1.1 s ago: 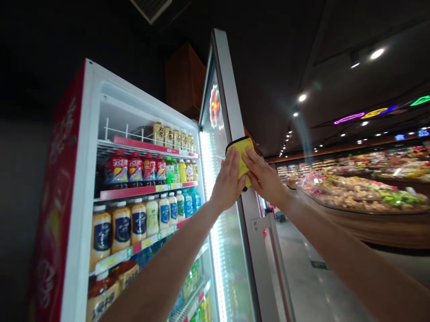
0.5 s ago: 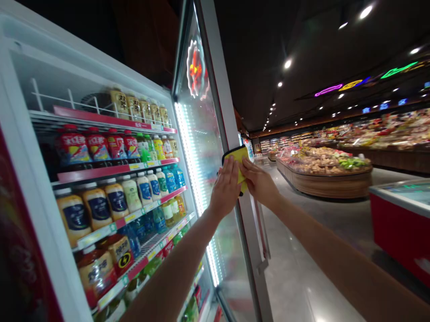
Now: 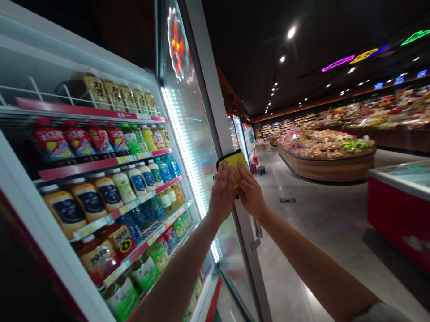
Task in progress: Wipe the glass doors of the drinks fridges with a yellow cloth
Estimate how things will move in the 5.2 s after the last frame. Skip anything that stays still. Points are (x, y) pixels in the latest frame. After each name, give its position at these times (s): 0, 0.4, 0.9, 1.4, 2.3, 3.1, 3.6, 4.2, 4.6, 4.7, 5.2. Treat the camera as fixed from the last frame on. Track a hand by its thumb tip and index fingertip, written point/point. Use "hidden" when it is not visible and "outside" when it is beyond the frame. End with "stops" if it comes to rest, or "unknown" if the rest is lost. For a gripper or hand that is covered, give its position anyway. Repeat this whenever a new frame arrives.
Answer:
yellow cloth with black trim: (232, 170) (235, 176) (238, 194) (244, 204) (264, 227) (272, 252) (274, 256) (271, 245) (273, 245) (277, 256) (281, 266)
left hand: (233, 189)/(233, 170) (236, 196)/(234, 177) (239, 213)/(239, 195) (243, 223)/(244, 204) (259, 244)/(265, 226) (264, 260)/(276, 248) (265, 265)/(275, 256) (264, 256)/(272, 246) (272, 253)/(275, 243) (274, 259)/(277, 250) (278, 268)/(281, 258)
right hand: (240, 188)/(231, 171) (241, 195)/(233, 178) (247, 209)/(238, 195) (252, 217)/(242, 209) (270, 237)/(262, 230) (276, 261)/(270, 244) (275, 262)/(272, 249) (276, 256)/(271, 244) (278, 250)/(272, 240) (280, 255)/(275, 247) (284, 265)/(281, 259)

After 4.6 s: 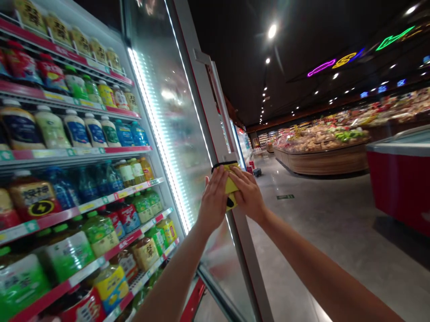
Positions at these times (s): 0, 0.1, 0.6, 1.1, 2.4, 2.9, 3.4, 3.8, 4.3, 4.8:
yellow cloth with black trim: (227, 183) (233, 200) (245, 222) (263, 258) (274, 289) (287, 305) outside (288, 276) (282, 254) (264, 225)
left hand: (226, 197)/(227, 176) (231, 207)/(231, 186) (241, 226)/(242, 207) (251, 262)/(263, 245) (265, 311)/(276, 293) outside/(289, 305) outside/(302, 317) (283, 283)/(290, 271) (278, 257)/(286, 250) (259, 230)/(265, 223)
right hand: (236, 193)/(225, 176) (241, 203)/(230, 186) (250, 224)/(242, 208) (267, 256)/(257, 241) (281, 303)/(271, 288) (293, 316)/(284, 297) outside/(295, 310) (292, 286)/(285, 266) (287, 261)/(285, 246) (267, 231)/(266, 221)

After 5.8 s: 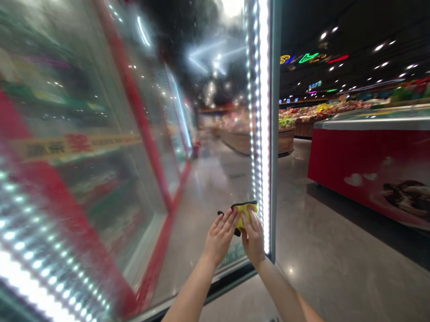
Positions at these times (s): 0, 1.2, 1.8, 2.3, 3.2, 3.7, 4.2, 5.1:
yellow cloth with black trim: (243, 216) (243, 235) (252, 246) (242, 244) (235, 245) (210, 271) (217, 262) (211, 266)
left hand: (227, 228)/(240, 214) (217, 257)/(225, 243) (216, 261)/(228, 248) (217, 256)/(226, 242) (211, 259)/(221, 243) (188, 277)/(197, 258) (181, 281)/(185, 263) (181, 279)/(185, 263)
right hand: (246, 226)/(241, 211) (236, 239)/(243, 227) (243, 249)/(251, 239) (240, 243)/(247, 234) (229, 248)/(234, 233) (203, 278)/(205, 261) (213, 265)/(220, 249) (205, 269)/(213, 252)

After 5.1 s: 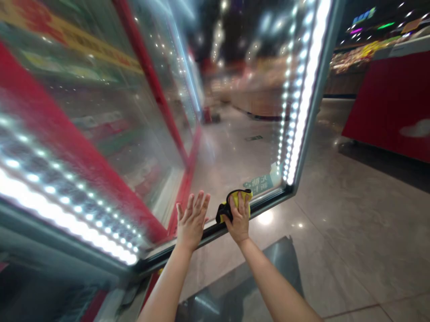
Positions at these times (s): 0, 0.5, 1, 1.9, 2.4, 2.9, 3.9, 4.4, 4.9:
yellow cloth with black trim: (236, 205) (226, 214) (233, 209) (208, 219) (192, 228) (179, 237) (169, 252) (160, 237) (155, 227)
left hand: (203, 214)/(208, 197) (189, 223)/(194, 207) (180, 226)/(181, 207) (147, 219)/(133, 195) (146, 220)/(136, 196) (125, 231)/(127, 207) (122, 231)/(127, 208) (116, 234)/(131, 208) (64, 273)/(73, 243)
right hand: (228, 208)/(237, 192) (218, 219)/(223, 202) (219, 214)/(229, 199) (194, 229)/(196, 212) (183, 240)/(174, 226) (166, 250)/(156, 241) (151, 269)/(137, 265) (139, 261)/(127, 258) (140, 248)/(118, 238)

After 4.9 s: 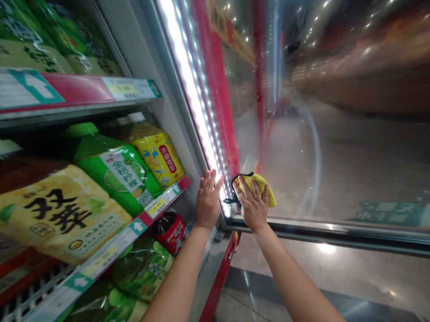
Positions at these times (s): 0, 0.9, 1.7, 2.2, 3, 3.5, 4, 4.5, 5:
yellow cloth with black trim: (255, 191) (268, 192) (281, 216) (288, 200) (322, 193) (351, 182) (400, 190) (417, 197) outside
left hand: (212, 193)/(224, 178) (237, 217)/(240, 199) (247, 214)/(243, 196) (248, 211)/(242, 193) (282, 207)/(284, 190) (293, 207)/(301, 190) (321, 210)/(345, 195) (346, 211)/(379, 195) (363, 210)/(400, 194)
right hand: (241, 201)/(233, 187) (254, 197)/(248, 181) (271, 217)/(260, 204) (280, 204)/(270, 189) (304, 200)/(304, 184) (336, 194)/(323, 181) (369, 202)/(371, 177) (394, 205)/(410, 177) outside

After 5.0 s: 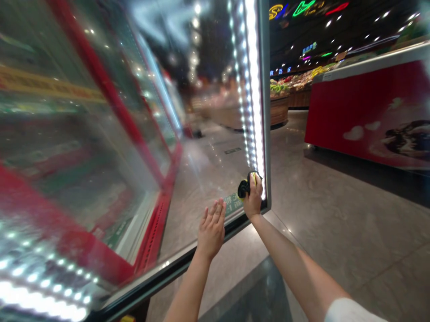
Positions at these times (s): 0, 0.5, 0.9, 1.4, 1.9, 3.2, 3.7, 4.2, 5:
yellow cloth with black trim: (251, 185) (246, 174) (243, 171) (222, 190) (212, 201) (161, 227) (150, 236) (132, 242) (113, 251)
left hand: (220, 223)/(225, 204) (216, 219)/(219, 200) (208, 222)/(213, 202) (191, 229)/(196, 209) (172, 242)/(175, 222) (124, 280)/(120, 260) (112, 290)/(105, 272) (140, 291)/(141, 271) (108, 315)/(114, 284)
right hand: (247, 192)/(251, 175) (241, 185)/(245, 169) (238, 184)/(240, 165) (221, 199)/(213, 183) (210, 208)/(196, 195) (160, 235)/(130, 235) (146, 245)/(112, 249) (128, 256)/(92, 262) (106, 268)/(73, 265)

